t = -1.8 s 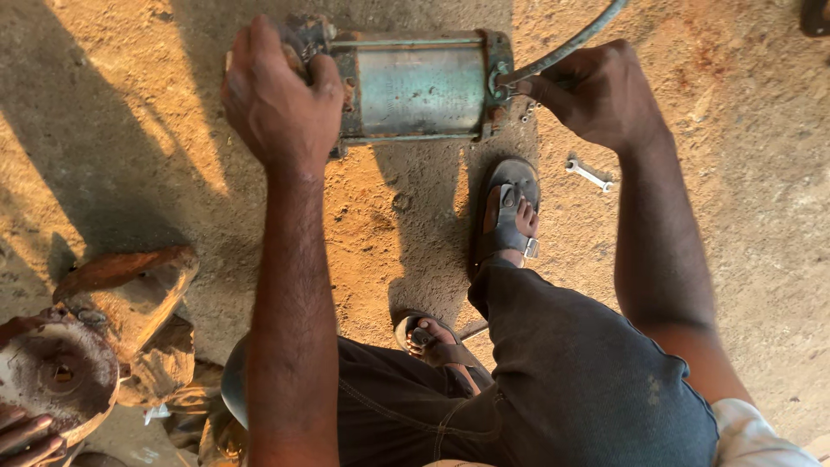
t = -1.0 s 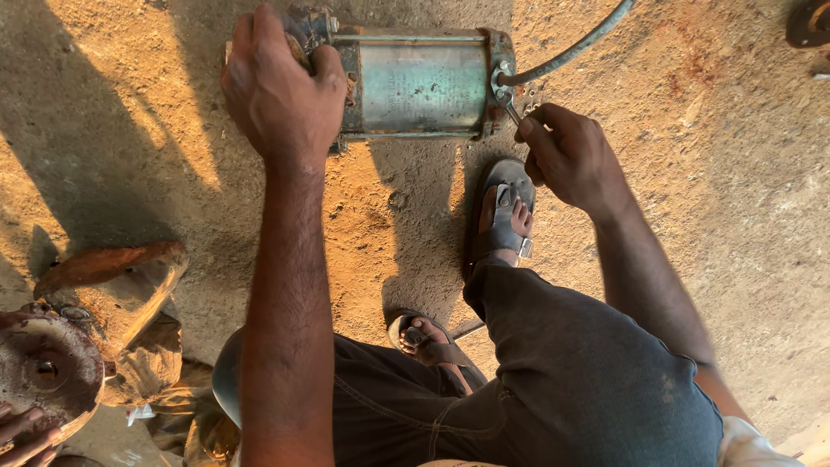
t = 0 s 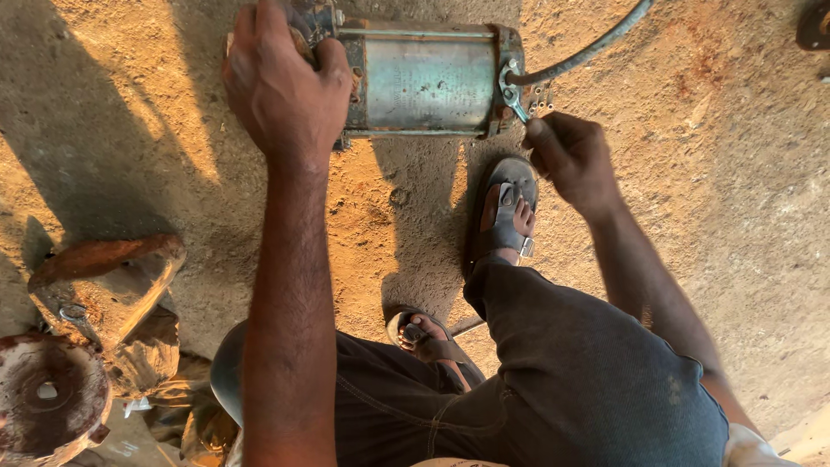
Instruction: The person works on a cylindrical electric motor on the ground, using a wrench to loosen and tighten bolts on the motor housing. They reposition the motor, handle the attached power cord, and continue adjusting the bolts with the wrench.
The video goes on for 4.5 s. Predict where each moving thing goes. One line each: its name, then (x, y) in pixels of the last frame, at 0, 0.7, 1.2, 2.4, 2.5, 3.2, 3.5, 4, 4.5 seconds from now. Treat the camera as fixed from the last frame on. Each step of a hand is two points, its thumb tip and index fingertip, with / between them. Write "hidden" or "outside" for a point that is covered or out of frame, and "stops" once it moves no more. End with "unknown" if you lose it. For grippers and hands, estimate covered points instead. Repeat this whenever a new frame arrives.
cylindrical electric motor with cord: (401, 79) (400, 80) (399, 79) (400, 80) (400, 79) (399, 80) (399, 82) (399, 82) (383, 84)
small steel wrench: (519, 110) (531, 77) (563, 74) (571, 75) (533, 112) (535, 78) (476, 35) (517, 114) (513, 97)
left hand: (308, 48)/(287, 21) (309, 44)/(285, 22) (309, 45)/(292, 36) (311, 45)/(290, 34) (309, 42)/(289, 31) (310, 43)/(288, 30) (312, 42)/(277, 18) (307, 44)/(287, 38) (299, 58)/(276, 53)
right hand: (533, 120)/(531, 148) (549, 63)/(550, 65) (586, 76)/(581, 87) (583, 76)/(573, 78) (550, 129)/(539, 133) (556, 50)/(557, 56) (501, 15)/(509, 23) (534, 128)/(526, 139) (537, 101)/(529, 98)

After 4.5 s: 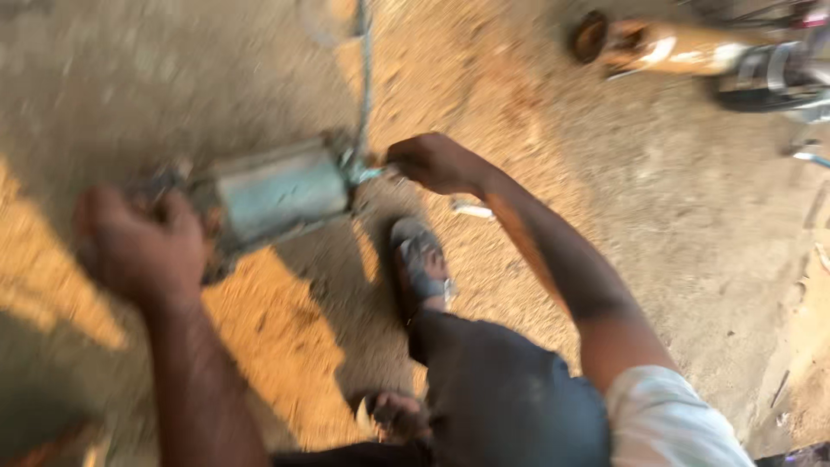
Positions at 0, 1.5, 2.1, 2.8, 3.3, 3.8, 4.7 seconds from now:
small steel wrench: (373, 173) (390, 171) (390, 182) (393, 184) (370, 181) (378, 165) (383, 156)
left hand: (166, 208)/(142, 211) (153, 202)/(137, 205) (154, 197)/(131, 193) (177, 202)/(131, 182) stops
right hand: (393, 169)/(388, 168) (405, 175)/(414, 165) (409, 184)/(410, 189) (411, 185)/(414, 192) (387, 189)/(389, 202) (388, 154)/(397, 166) (401, 136)/(400, 141)

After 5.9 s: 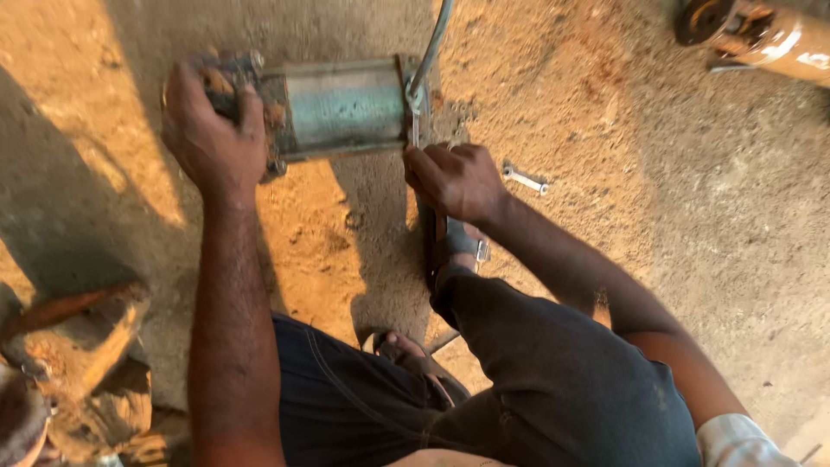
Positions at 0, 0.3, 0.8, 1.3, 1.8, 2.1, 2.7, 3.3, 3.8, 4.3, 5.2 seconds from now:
small steel wrench: (416, 130) (415, 131) (411, 130) (418, 131) (422, 130) (438, 122) (423, 76) (400, 90) (457, 89) (412, 128) (416, 131)
left hand: (241, 91)/(210, 61) (239, 94)/(203, 63) (235, 98)/(206, 64) (238, 95)/(205, 66) (229, 104)/(204, 89) (235, 101)/(207, 90) (249, 104)/(210, 67) (252, 106)/(208, 66) (255, 103)/(213, 61) (248, 105)/(213, 64) (246, 108)/(209, 65)
right hand: (412, 154)/(411, 159) (410, 161)/(414, 162) (407, 160)/(416, 166) (418, 169)/(417, 155) (433, 159)/(440, 158) (451, 138)/(450, 138) (424, 36)/(426, 13) (361, 71)/(363, 69) (475, 68)/(473, 70) (417, 166)/(400, 153) (418, 175)/(403, 161)

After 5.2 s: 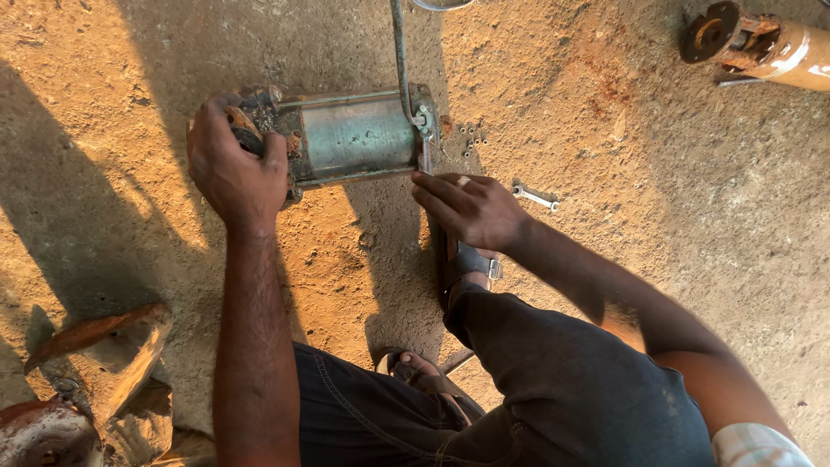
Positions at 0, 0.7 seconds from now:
right hand: (430, 198)/(415, 185) (443, 198)/(447, 192)

